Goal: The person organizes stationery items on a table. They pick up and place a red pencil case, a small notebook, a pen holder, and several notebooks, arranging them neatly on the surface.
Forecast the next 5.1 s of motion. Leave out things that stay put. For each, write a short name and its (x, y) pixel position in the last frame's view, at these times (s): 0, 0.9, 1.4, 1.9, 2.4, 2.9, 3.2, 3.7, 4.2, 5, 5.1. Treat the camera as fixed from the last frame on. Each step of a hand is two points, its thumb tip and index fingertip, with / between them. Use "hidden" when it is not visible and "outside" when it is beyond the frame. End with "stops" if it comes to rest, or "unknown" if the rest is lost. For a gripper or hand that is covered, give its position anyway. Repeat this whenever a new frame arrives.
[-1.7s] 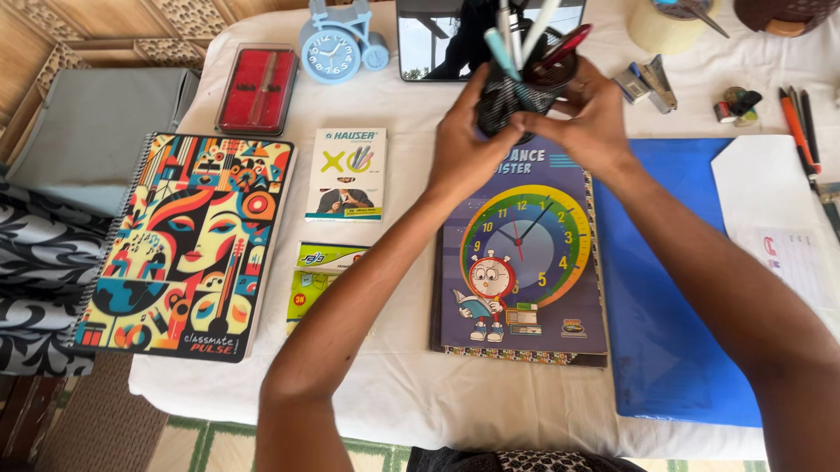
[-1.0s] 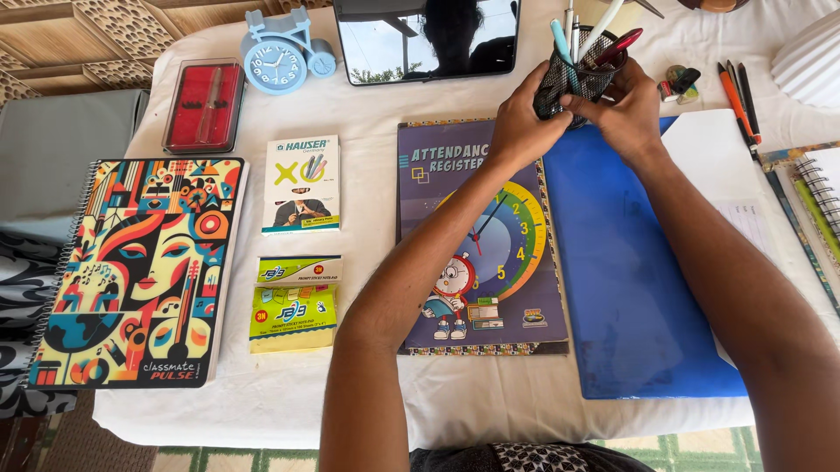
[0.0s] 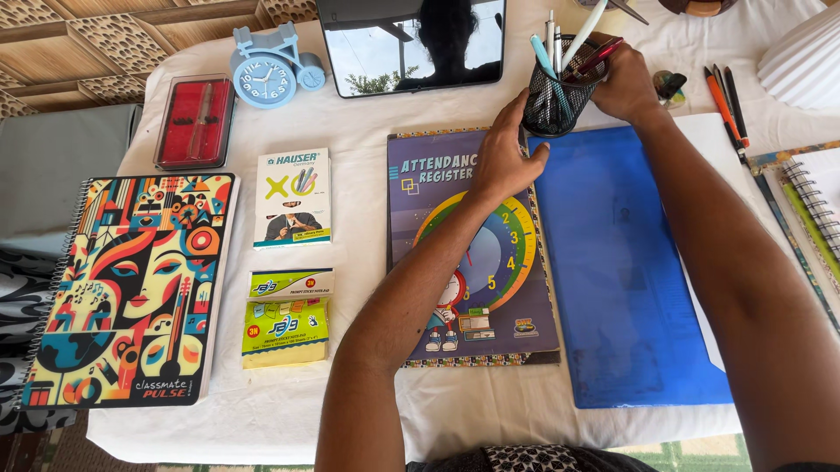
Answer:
black mesh pen holder with pens: (558, 94) (554, 94) (557, 92) (553, 63) (542, 56) stops
left hand: (542, 145)/(522, 85) (538, 146)/(515, 87) (539, 137)/(521, 83) (547, 104)/(520, 50) (530, 107)/(523, 73) (545, 117)/(551, 98) (543, 117)/(549, 99) (542, 118)/(549, 98) (549, 117)/(553, 100) (592, 143)/(571, 99) (592, 145)/(572, 100)
right hand: (579, 80)/(585, 40) (588, 96)/(593, 82) (579, 128)/(592, 70) (561, 91)/(581, 40) (596, 76)/(608, 47) (581, 107)/(591, 67) (574, 106)/(590, 62) (650, 107)/(643, 83) (628, 89)/(630, 66) (607, 106)/(604, 83) (609, 105)/(606, 81)

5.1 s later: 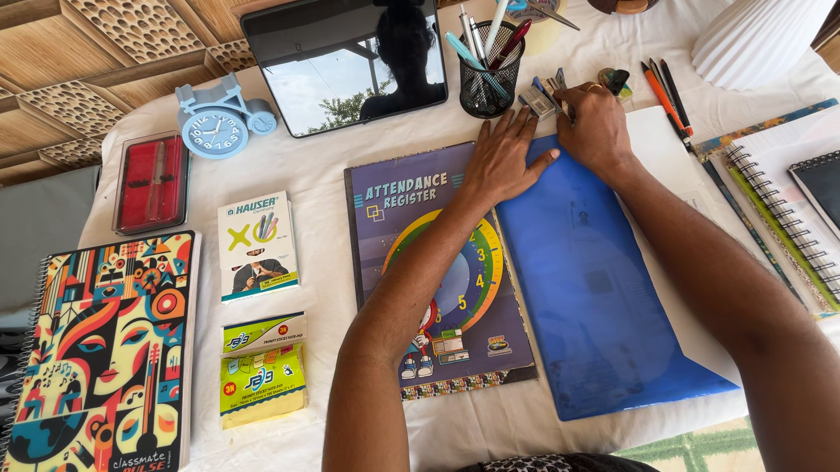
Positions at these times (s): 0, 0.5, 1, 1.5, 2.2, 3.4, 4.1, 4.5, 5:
bunch of orange and black pens: (667, 97) (667, 97) (667, 97) (690, 87) (693, 83) (681, 92) stops
left hand: (556, 153)/(530, 112) (557, 154)/(532, 113) (631, 141)/(625, 113) (683, 137)/(678, 105) (690, 134)/(679, 96) outside outside (620, 8)/(569, 1) (631, 115)/(610, 66)
right hand: (565, 113)/(559, 92) (573, 102)/(574, 81) (671, 110)/(698, 79) (684, 96)/(688, 73) (687, 96)/(684, 70) outside outside outside (637, 47)/(641, 40)

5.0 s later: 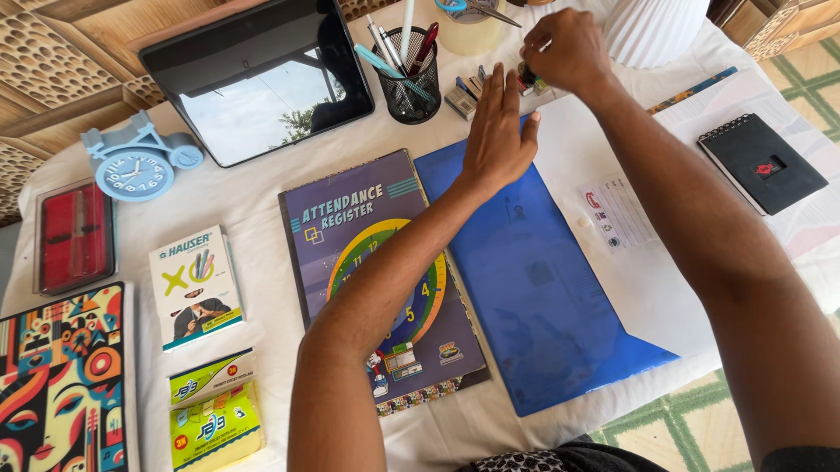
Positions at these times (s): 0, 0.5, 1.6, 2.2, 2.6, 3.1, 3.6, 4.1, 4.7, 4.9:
purple attendance register: (377, 271) (377, 271) (377, 271) (377, 271) (377, 271) (377, 271) (377, 271) (377, 271) (377, 271) (396, 288)
left hand: (533, 115)/(506, 72) (469, 233)/(450, 189) (475, 245)/(451, 198) (474, 246)/(450, 199) (474, 248)/(446, 199) (475, 249)/(445, 199) (387, 273)/(344, 225) (364, 308)/(312, 267) (368, 317)/(321, 277) (371, 316)/(325, 278)
right hand: (530, 49)/(532, 43) (467, 205)/(469, 159) (464, 218)/(467, 166) (462, 218)/(467, 167) unknown

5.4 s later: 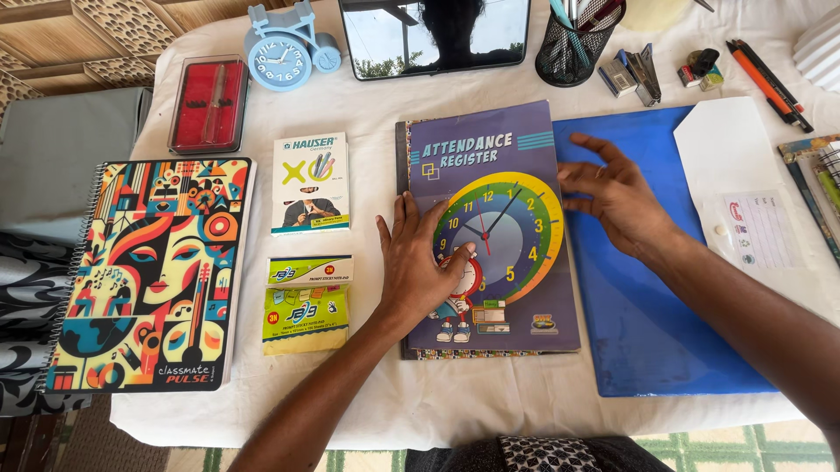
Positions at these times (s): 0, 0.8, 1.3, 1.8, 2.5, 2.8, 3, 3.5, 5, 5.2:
purple attendance register: (490, 223) (680, 199) (663, 207) stops
yellow patterned hardcover ledger: (483, 239) (483, 239) (483, 239) (484, 234) (484, 221) (444, 214) (442, 214) (482, 236) stops
left hand: (470, 250)/(442, 202) (466, 239)/(442, 190) (469, 250)/(446, 199) (460, 244)/(437, 198) (418, 208)/(404, 174) (402, 202)/(395, 171) (409, 207)/(400, 175) (430, 221)/(415, 186) (423, 217)/(395, 176) (395, 248)/(371, 194)
right hand: (561, 182)/(562, 144) (741, 155)/(754, 142) (561, 212)/(554, 178) (560, 201)/(558, 170) (557, 158)/(547, 127) (498, 141)/(478, 104) (496, 144)/(475, 108) (555, 223)/(552, 189) (521, 246)/(542, 207) (491, 227)/(501, 191)

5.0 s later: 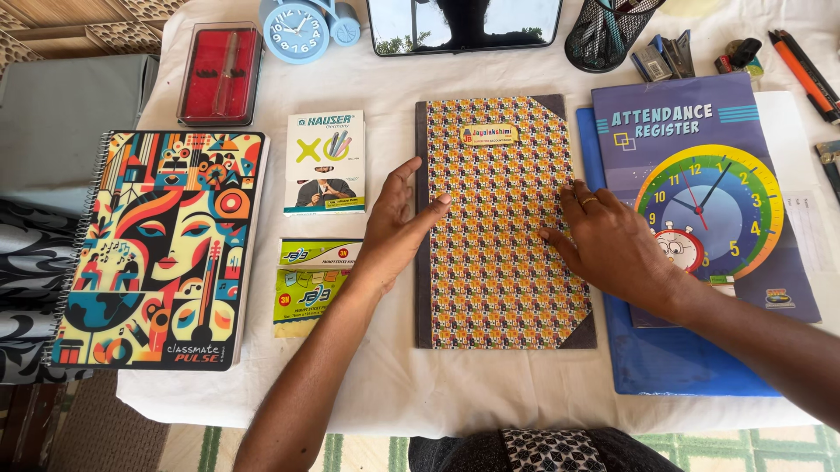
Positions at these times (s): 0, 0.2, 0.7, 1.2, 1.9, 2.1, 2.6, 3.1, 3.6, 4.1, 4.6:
yellow patterned hardcover ledger: (501, 220) (501, 220) (501, 220) (501, 220) (501, 220) (501, 220) (501, 220) (501, 220) (505, 221) (504, 217) (565, 214)
colorful illustrated spiral notebook: (159, 246) (159, 246) (159, 246) (186, 230) (341, 160) (421, 175) (448, 193) (447, 191) (448, 198) (446, 194) (489, 194)
left hand: (449, 198)/(419, 157) (423, 229)/(399, 173) (156, 246)/(86, 218) (97, 233)/(86, 236) (259, 177)/(252, 166) (348, 180)/(340, 174) (381, 188)/(370, 190) (380, 186)/(370, 191) (377, 187)/(369, 191) (374, 191)/(367, 194) (410, 209)/(411, 203)
right hand: (546, 232)/(569, 192) (518, 211)/(530, 174) (281, 239)/(279, 212) (243, 230)/(257, 220) (433, 148)/(429, 133) (500, 170)/(495, 154) (555, 166)/(547, 159) (547, 98)/(547, 92) (539, 59)/(558, 99) (556, 163)/(546, 137) (630, 157)/(616, 124)

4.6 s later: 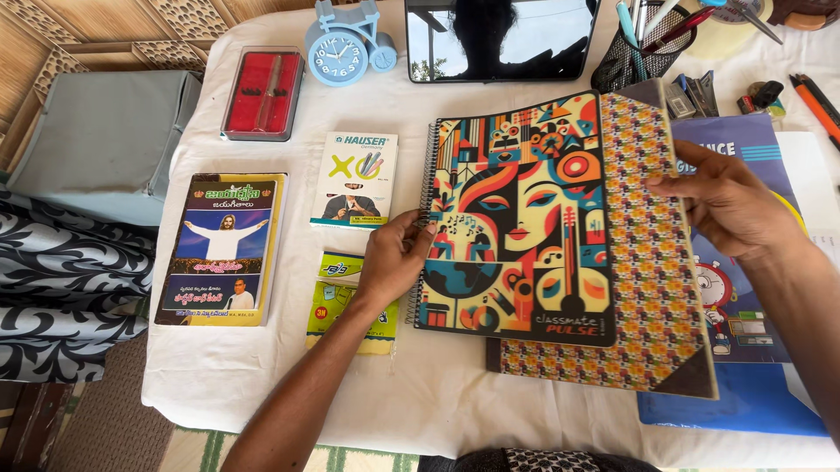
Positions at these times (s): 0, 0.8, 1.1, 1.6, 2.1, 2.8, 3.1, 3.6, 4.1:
yellow patterned hardcover ledger: (591, 241) (618, 232) (640, 229) (659, 226) (702, 231) (579, 223) (510, 230) (486, 234) (483, 234)
colorful illustrated spiral notebook: (514, 216) (491, 217) (483, 217) stops
left hand: (433, 226)/(433, 220) (407, 221)/(400, 220) (409, 224)/(387, 203) (597, 357)/(620, 325) (628, 364)/(660, 336) (516, 359)/(549, 322) (456, 356)/(486, 320) (435, 361)/(464, 325) (437, 294)/(425, 244)
right hand: (658, 188)/(644, 155) (671, 182)/(665, 154) (693, 164)/(688, 142) (697, 159)/(690, 138) (780, 158)/(774, 151) (649, 160)/(637, 143) (568, 180)/(571, 161) (543, 200)/(567, 180) (542, 198)/(581, 207)

